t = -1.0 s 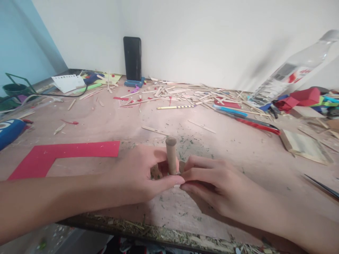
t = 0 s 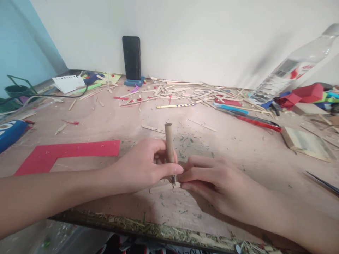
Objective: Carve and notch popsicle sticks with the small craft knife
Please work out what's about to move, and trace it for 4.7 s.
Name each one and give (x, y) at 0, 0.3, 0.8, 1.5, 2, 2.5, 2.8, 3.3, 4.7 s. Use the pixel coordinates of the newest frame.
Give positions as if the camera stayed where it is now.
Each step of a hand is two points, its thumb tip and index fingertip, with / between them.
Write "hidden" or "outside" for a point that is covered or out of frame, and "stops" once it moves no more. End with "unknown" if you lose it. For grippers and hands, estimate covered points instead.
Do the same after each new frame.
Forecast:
wooden-handled craft knife: (171, 151) (170, 151) (169, 151) (169, 153) (168, 152) (171, 153) (173, 155) (178, 153) (220, 158)
left hand: (183, 169)/(177, 170) (184, 170)/(177, 170) (183, 168)/(175, 169) (180, 170)/(175, 172) (182, 172)/(175, 170) (184, 171)/(178, 172) (185, 177)/(182, 176) (185, 174)/(176, 176) (168, 167)/(165, 167)
right hand: (183, 181)/(181, 190) (183, 181)/(181, 191) (184, 181)/(184, 191) (184, 180)/(184, 191) (183, 181)/(184, 192) (183, 181)/(186, 192) (184, 181)/(181, 190) (183, 179)/(181, 179) (204, 169)/(207, 168)

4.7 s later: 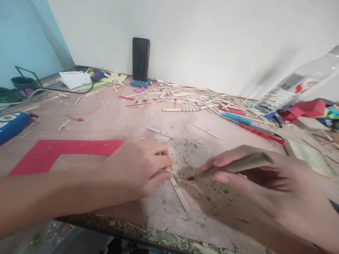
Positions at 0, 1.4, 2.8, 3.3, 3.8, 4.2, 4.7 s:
wooden-handled craft knife: (229, 168) (221, 181) (216, 172) (219, 181) (217, 186) (213, 170) (225, 178)
left hand: (172, 172)/(169, 172) (186, 214)/(176, 174) (185, 215)/(179, 171) (187, 214)/(178, 171) (187, 219)/(177, 175) (186, 217)/(179, 174) (181, 213)/(186, 173)
right hand: (211, 177)/(215, 177) (203, 190)/(208, 180) (200, 176)/(205, 173) (201, 185)/(204, 177) (196, 194)/(199, 189) (196, 178)/(203, 173) (205, 182)/(212, 177)

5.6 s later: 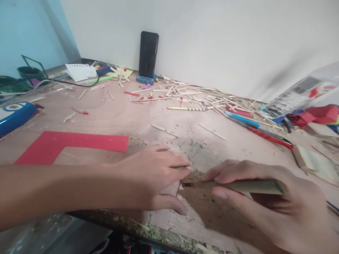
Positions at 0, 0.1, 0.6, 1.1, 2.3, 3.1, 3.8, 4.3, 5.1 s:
wooden-handled craft knife: (233, 186) (233, 185) (232, 184) (233, 186) (243, 193) (233, 189) (239, 181) (242, 179) (239, 186)
notched popsicle stick: (180, 188) (180, 188) (180, 188) (180, 188) (181, 189) (180, 189) (185, 176) (187, 181) (187, 187)
left hand: (189, 217)/(191, 176) (188, 216)/(191, 175) (189, 216)/(191, 175) (189, 216)/(190, 175) (189, 217)/(191, 175) (189, 217)/(191, 177) (179, 179)/(181, 175) (177, 171)/(176, 179) (178, 178)/(173, 187)
right hand: (211, 196)/(217, 183) (211, 194)/(216, 181) (212, 192)/(217, 181) (209, 192)/(214, 181) (218, 192)/(223, 188) (208, 194)/(218, 188) (212, 183)/(215, 177) (215, 182)/(221, 174) (216, 189)/(220, 187)

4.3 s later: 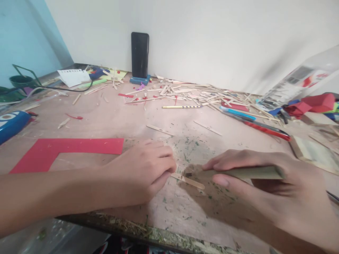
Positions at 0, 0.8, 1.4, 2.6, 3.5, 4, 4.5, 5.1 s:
wooden-handled craft knife: (234, 174) (231, 180) (232, 183) (206, 161) (211, 163) (213, 164) (220, 165) (232, 188)
notched popsicle stick: (183, 179) (184, 185) stops
left hand: (172, 170)/(172, 177) (173, 177)/(170, 185) (172, 177)/(172, 184) (173, 173)/(173, 184) (174, 174)/(172, 185) stops
right hand: (209, 178)/(213, 170) (210, 185)/(212, 182) (212, 191)/(214, 187) (201, 159)/(197, 156) (204, 167)/(201, 161) (203, 172)/(210, 170) (206, 174)/(209, 164) (211, 198)/(211, 188)

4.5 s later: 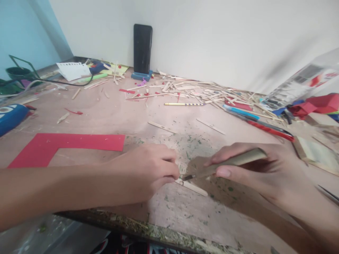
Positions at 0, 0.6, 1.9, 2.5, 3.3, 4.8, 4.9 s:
wooden-handled craft knife: (225, 165) (238, 189) (235, 179) (225, 179) (216, 175) (218, 172) (218, 172)
right hand: (210, 174)/(213, 164) (215, 198)/(217, 188) (217, 186)/(221, 175) (217, 188)/(208, 180) (212, 181)/(204, 179) stops

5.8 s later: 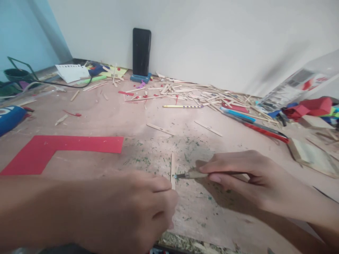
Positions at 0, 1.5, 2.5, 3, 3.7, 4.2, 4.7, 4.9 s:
wooden-handled craft knife: (216, 174) (213, 176) (215, 176) (219, 171) (217, 165) (231, 157) (238, 160) (246, 161)
notched popsicle stick: (173, 176) (172, 172) (171, 172) (180, 170) (167, 167) (175, 182) (167, 193) (167, 194)
left hand: (161, 218)/(154, 222) (153, 229)/(151, 222) (145, 231)/(144, 225) (167, 184)/(173, 180) (161, 160)/(161, 167) (166, 173)/(164, 181) (171, 182)/(169, 176) (169, 205)/(178, 179)
right hand: (211, 177)/(199, 175) (206, 180)/(193, 180) (209, 181)/(194, 176) (211, 169)/(199, 169) (210, 163)/(202, 168) (219, 166)/(222, 159) (217, 161)/(222, 159) (224, 162)/(231, 161)

